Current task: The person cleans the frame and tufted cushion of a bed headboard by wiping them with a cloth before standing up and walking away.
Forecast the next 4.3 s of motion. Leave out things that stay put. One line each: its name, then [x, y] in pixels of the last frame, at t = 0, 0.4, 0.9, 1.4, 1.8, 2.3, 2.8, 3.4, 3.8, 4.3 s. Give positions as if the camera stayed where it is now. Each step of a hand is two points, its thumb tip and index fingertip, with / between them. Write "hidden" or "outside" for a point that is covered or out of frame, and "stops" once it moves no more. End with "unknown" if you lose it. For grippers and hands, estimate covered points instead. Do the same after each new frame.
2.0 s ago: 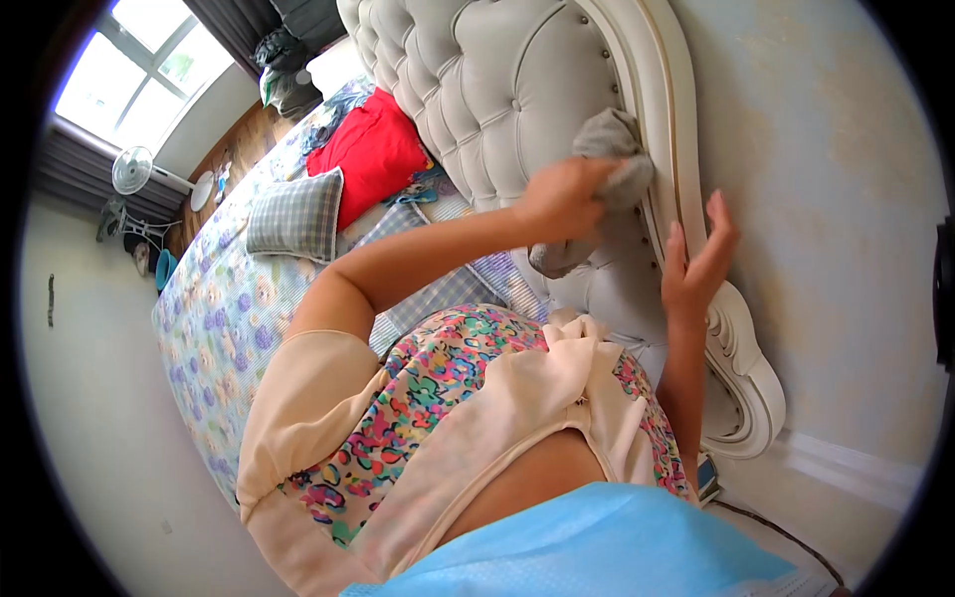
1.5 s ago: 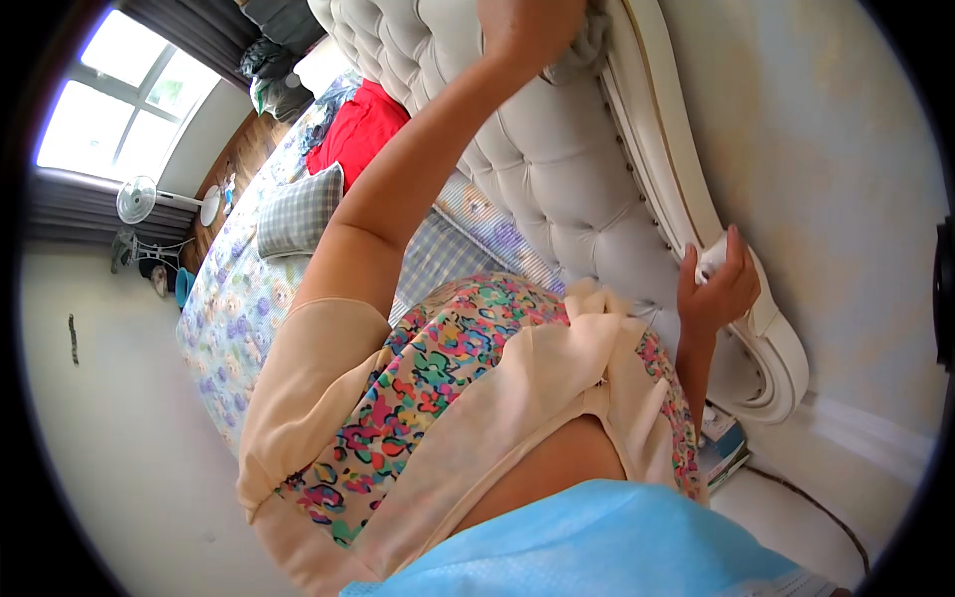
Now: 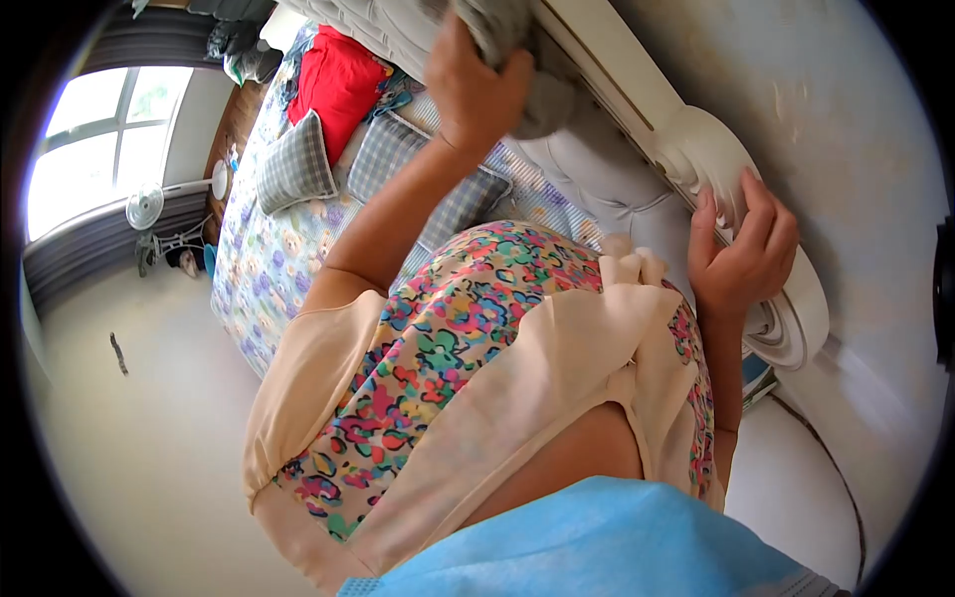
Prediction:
gray cloth: [515, 52] [602, 149] outside [376, 39] [616, 137] [409, 23] [514, 84] outside [476, 153] hidden
left hand: [512, 52]/[483, 12] [596, 188]/[629, 174] outside [486, 22]/outside [600, 199]/[634, 181] outside [503, 130]/[514, 111] outside [465, 125]/[455, 100] outside
right hand: [709, 186]/[746, 170] [719, 181]/[750, 179] [719, 182]/[751, 180] [714, 183]/[747, 184] [714, 181]/[745, 183] [719, 181]/[749, 182] stops

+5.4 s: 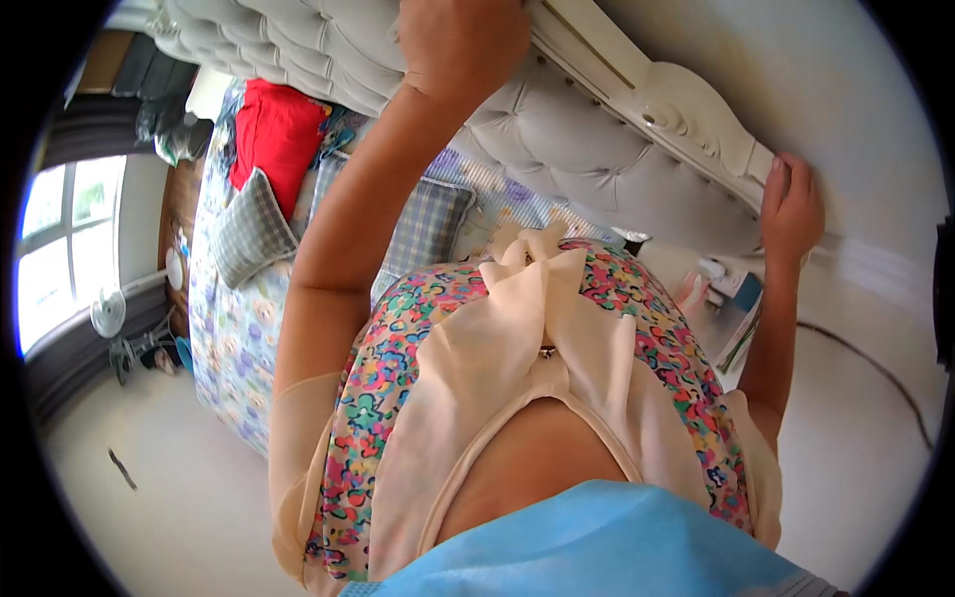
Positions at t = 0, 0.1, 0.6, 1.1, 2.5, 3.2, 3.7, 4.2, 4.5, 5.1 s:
gray cloth: [397, 30] [397, 28] [392, 25] [424, 44] [492, 112] [608, 83] [617, 109] [624, 225] [662, 279] [704, 303]
left hand: outside outside outside [548, 5]/outside [507, 58]/[498, 35] [663, 50]/[646, 37] [673, 65]/[648, 47] [600, 184]/[617, 179] [620, 256]/[655, 234] [665, 289]/[688, 296]
right hand: [777, 160]/[782, 155] [777, 158]/[782, 155] [782, 163]/[789, 166] [771, 177]/[779, 151] [761, 180]/[779, 160] [761, 176]/[780, 153] [761, 181]/[780, 154] [777, 208]/[803, 186] [709, 289]/[723, 233] [763, 286]/[745, 263]

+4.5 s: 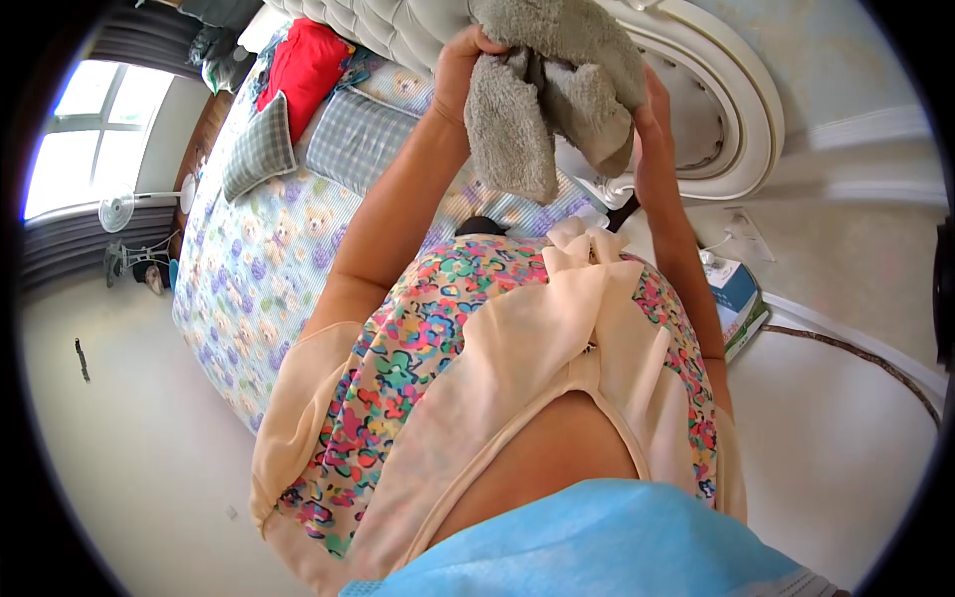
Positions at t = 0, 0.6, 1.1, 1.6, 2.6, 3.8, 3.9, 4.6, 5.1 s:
gray cloth: [552, 87] [635, 159] [670, 180] [666, 178] [639, 1] [678, 214] [736, 225] [630, 208] [745, 99]
left hand: [485, 39]/[524, 24] [578, 130]/[609, 142] [615, 133]/[628, 150] [643, 213]/[650, 188] [485, 209]/[496, 211] [525, 211]/[533, 209] [523, 210]/[530, 210] [503, 216]/[511, 217] [514, 220]/[522, 222]
right hand: [620, 109]/[636, 63] [711, 139]/[687, 122] [760, 169]/[738, 147] [625, 218]/[693, 170] outside [680, 208]/[697, 215] [727, 220]/[750, 227] [634, 226]/[646, 203] [735, 101]/[758, 91]

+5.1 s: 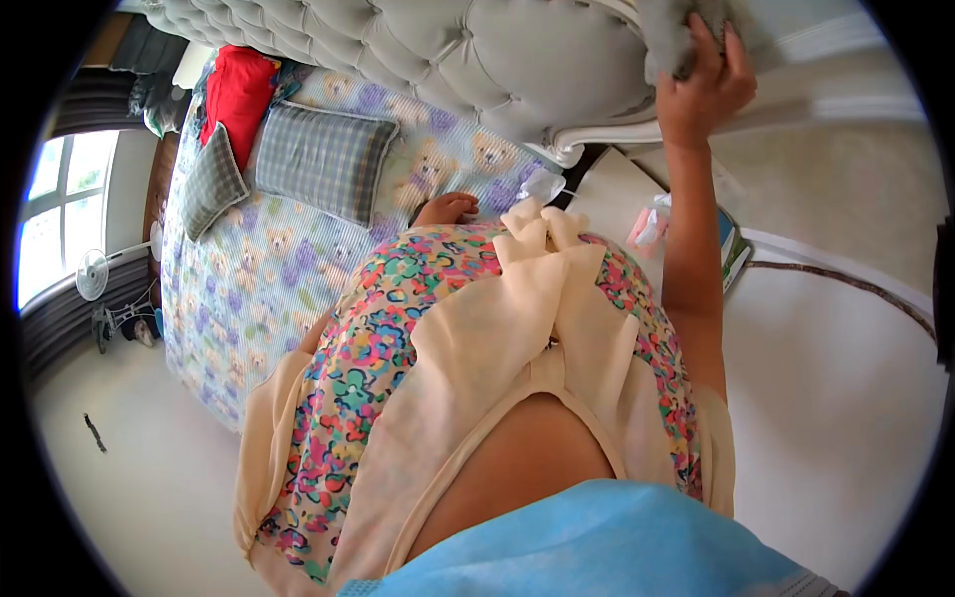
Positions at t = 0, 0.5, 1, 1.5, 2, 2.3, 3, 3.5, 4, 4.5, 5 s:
gray cloth: [679, 33] [611, 129] [613, 170] [575, 152] [549, 167] [577, 182] [557, 153] [467, 139] outside outside [606, 68]
left hand: [465, 202]/[474, 202] [451, 208]/[463, 209] [442, 216]/[451, 217] [404, 224]/[414, 223] [364, 236]/[374, 234] [363, 252]/[372, 250] [427, 182]/[439, 180] [455, 124]/[486, 127] outside outside [624, 36]/[614, 38]
right hand: [668, 37]/[691, 21] [613, 144]/[619, 136] [645, 159]/[626, 147] [600, 128]/[592, 126] [559, 151]/[549, 155] [589, 166]/[574, 164] [582, 128]/[562, 126] [494, 175]/[491, 116] [699, 30]/[724, 17] [688, 25]/[720, 15] [693, 23]/[715, 10]

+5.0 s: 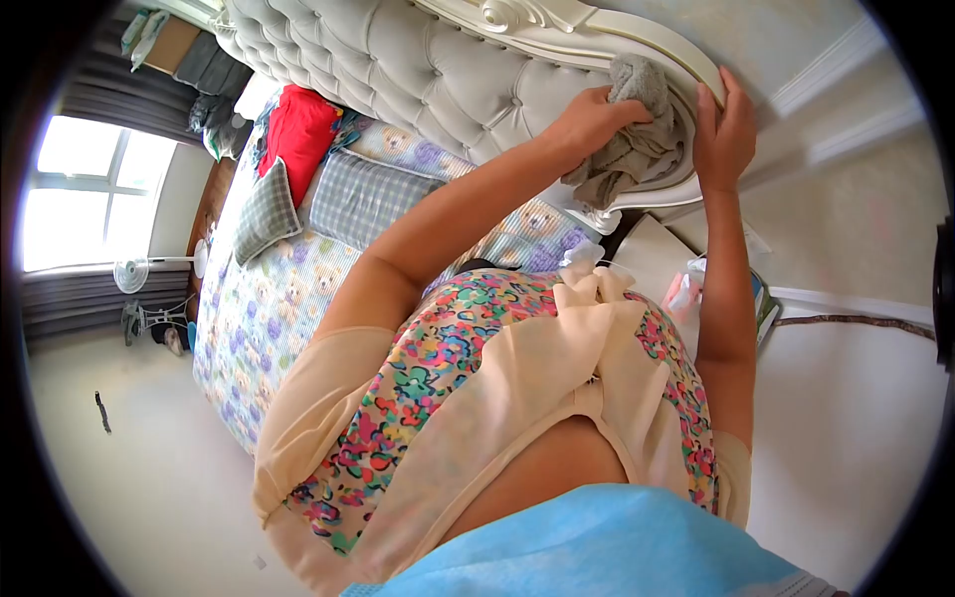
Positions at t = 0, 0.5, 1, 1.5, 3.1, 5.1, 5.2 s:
gray cloth: [630, 134] [368, 15] [523, 77] outside hidden hidden [497, 100]
left hand: [643, 104]/[637, 106] outside [523, 119]/[510, 73] outside unknown
right hand: [703, 85]/[722, 69] [724, 104]/[729, 77] [725, 103]/[730, 77] [725, 107]/[733, 81] [777, 167]/[788, 140] unknown

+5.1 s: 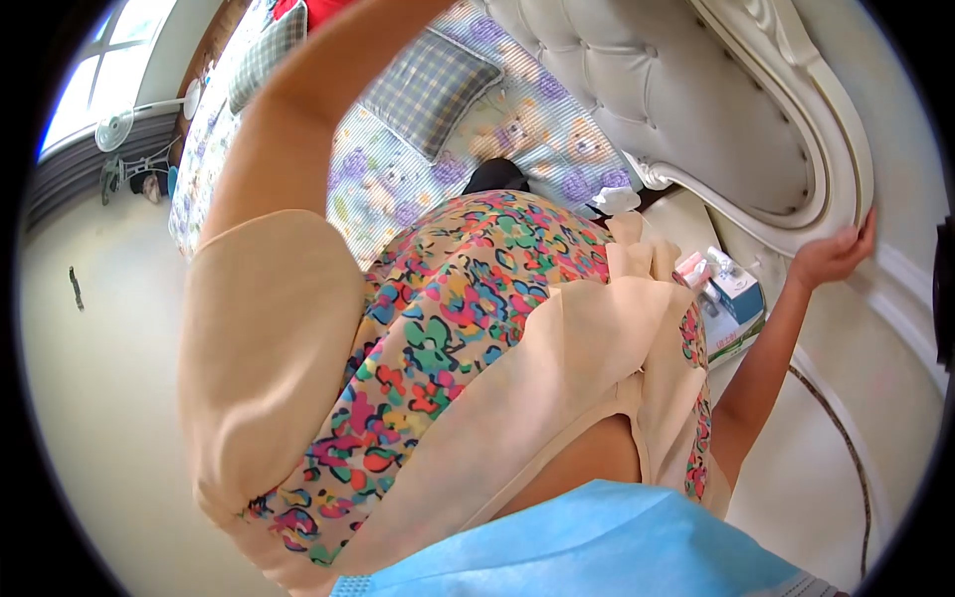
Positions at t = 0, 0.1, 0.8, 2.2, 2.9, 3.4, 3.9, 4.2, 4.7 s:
gray cloth: hidden [628, 25] [723, 101] hidden hidden outside outside [647, 12] hidden

